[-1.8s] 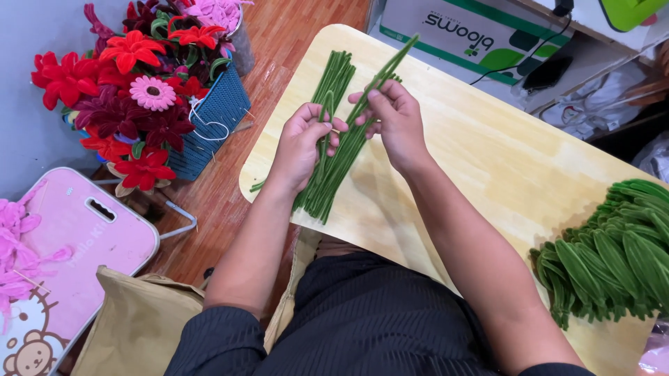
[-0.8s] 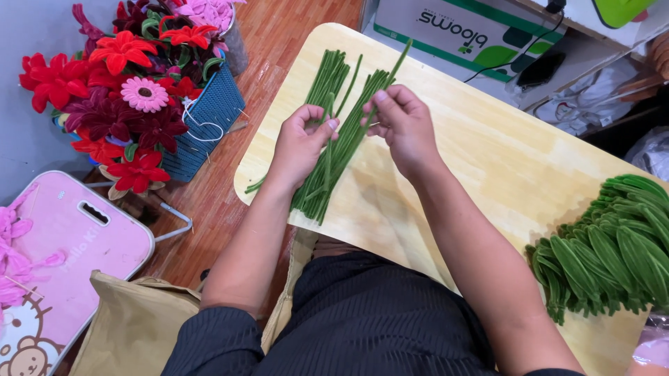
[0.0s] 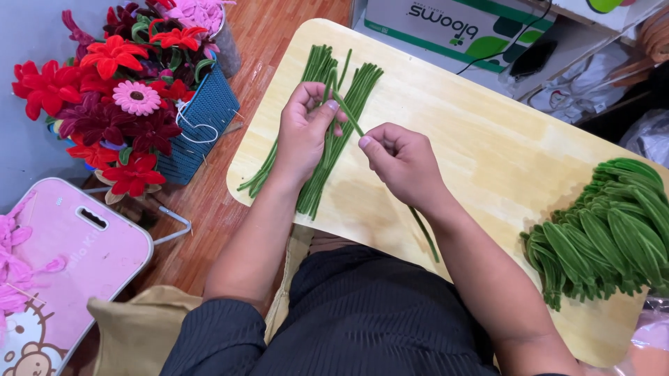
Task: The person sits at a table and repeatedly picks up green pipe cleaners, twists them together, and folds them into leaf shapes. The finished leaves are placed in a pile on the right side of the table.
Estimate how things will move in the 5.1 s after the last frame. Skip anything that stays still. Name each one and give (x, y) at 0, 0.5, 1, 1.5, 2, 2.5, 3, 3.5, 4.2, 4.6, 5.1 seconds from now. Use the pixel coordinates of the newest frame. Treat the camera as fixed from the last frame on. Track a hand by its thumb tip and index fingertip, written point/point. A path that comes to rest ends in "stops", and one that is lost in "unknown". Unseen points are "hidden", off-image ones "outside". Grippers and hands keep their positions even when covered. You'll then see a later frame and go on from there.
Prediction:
green pipe cleaner: (330, 104) (363, 128) (357, 100) (418, 137) (452, 169) (456, 174) (456, 180) (446, 180) (448, 203) (449, 217) (430, 232)
green pipe cleaner: (382, 159) (399, 129) (415, 130) (478, 184) (464, 206) (520, 153) (552, 162) (516, 185) (513, 204) (502, 214) (512, 216)
left hand: (334, 103)/(332, 94) (367, 133)/(374, 126) (366, 95)/(378, 97) (447, 130)/(451, 136) (479, 168)/(478, 175) (485, 171)/(492, 171) (487, 179)/(488, 181) (465, 180)/(470, 184) (459, 201)/(458, 198) (442, 213)/(443, 213) (449, 216)/(465, 212)
right hand: (367, 139)/(362, 145) (385, 119)/(395, 115) (475, 173)/(478, 161) (562, 136)/(529, 154) (485, 135)/(469, 132) (584, 121)/(564, 107) (638, 137)/(622, 122) (475, 189)/(478, 174) (482, 198)/(487, 208) (462, 217)/(470, 222) (474, 212)/(467, 212)

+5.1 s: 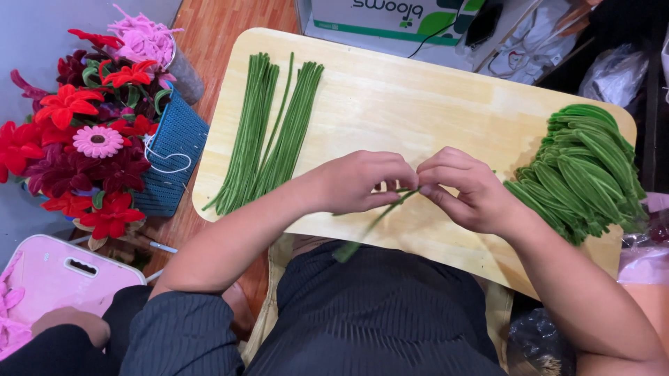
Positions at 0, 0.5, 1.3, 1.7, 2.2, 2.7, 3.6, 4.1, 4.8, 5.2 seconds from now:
green pipe cleaner: (383, 214) (391, 164) (407, 144) (408, 171) (427, 153) (415, 181) (406, 178) (407, 172) (408, 172) (407, 161)
green pipe cleaner: (455, 183) (465, 166) (471, 162) (455, 163) (457, 160) (439, 154) (416, 168) (420, 177) (420, 173) (412, 161)
left hand: (397, 195)/(410, 187) (414, 167)/(411, 177) (406, 152)/(401, 163) (401, 149)/(415, 148) (406, 142)/(415, 137) (404, 147)/(411, 148) (395, 142)/(401, 144) (396, 148)/(403, 133) (395, 135)/(402, 129) (391, 129)/(397, 124)
right hand: (420, 185)/(413, 188) (427, 160)/(421, 167) (426, 153)/(421, 160) (419, 154)/(416, 158) (416, 138)/(419, 144) (424, 135)/(425, 138) (402, 165)/(401, 159) (408, 151)/(405, 145) (409, 163)/(410, 157) (409, 160)/(405, 154)

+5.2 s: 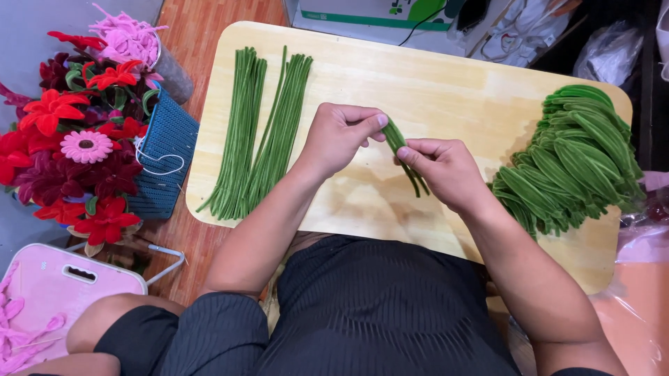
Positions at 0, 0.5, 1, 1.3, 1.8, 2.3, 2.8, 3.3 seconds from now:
green pipe cleaner: (400, 151) (404, 146) (403, 155) (404, 147) (398, 110) (386, 107) (387, 114) (403, 132)
green pipe cleaner: (405, 151) (407, 143) (407, 154) (407, 146) (401, 108) (389, 104) (391, 113) (410, 131)
left hand: (382, 120)/(388, 114) (384, 131)/(391, 119) (373, 137)/(372, 139) (366, 122)/(364, 87) (428, 200)/(443, 124) (394, 167)/(427, 105) (414, 141)/(425, 122) (398, 127)/(383, 146)
right hand: (402, 151)/(397, 145) (424, 159)/(418, 168) (435, 170)/(427, 170) (438, 166)/(431, 162) (429, 128)/(424, 133) (425, 129)/(432, 114) (429, 123)/(429, 123) (428, 129)/(426, 126)

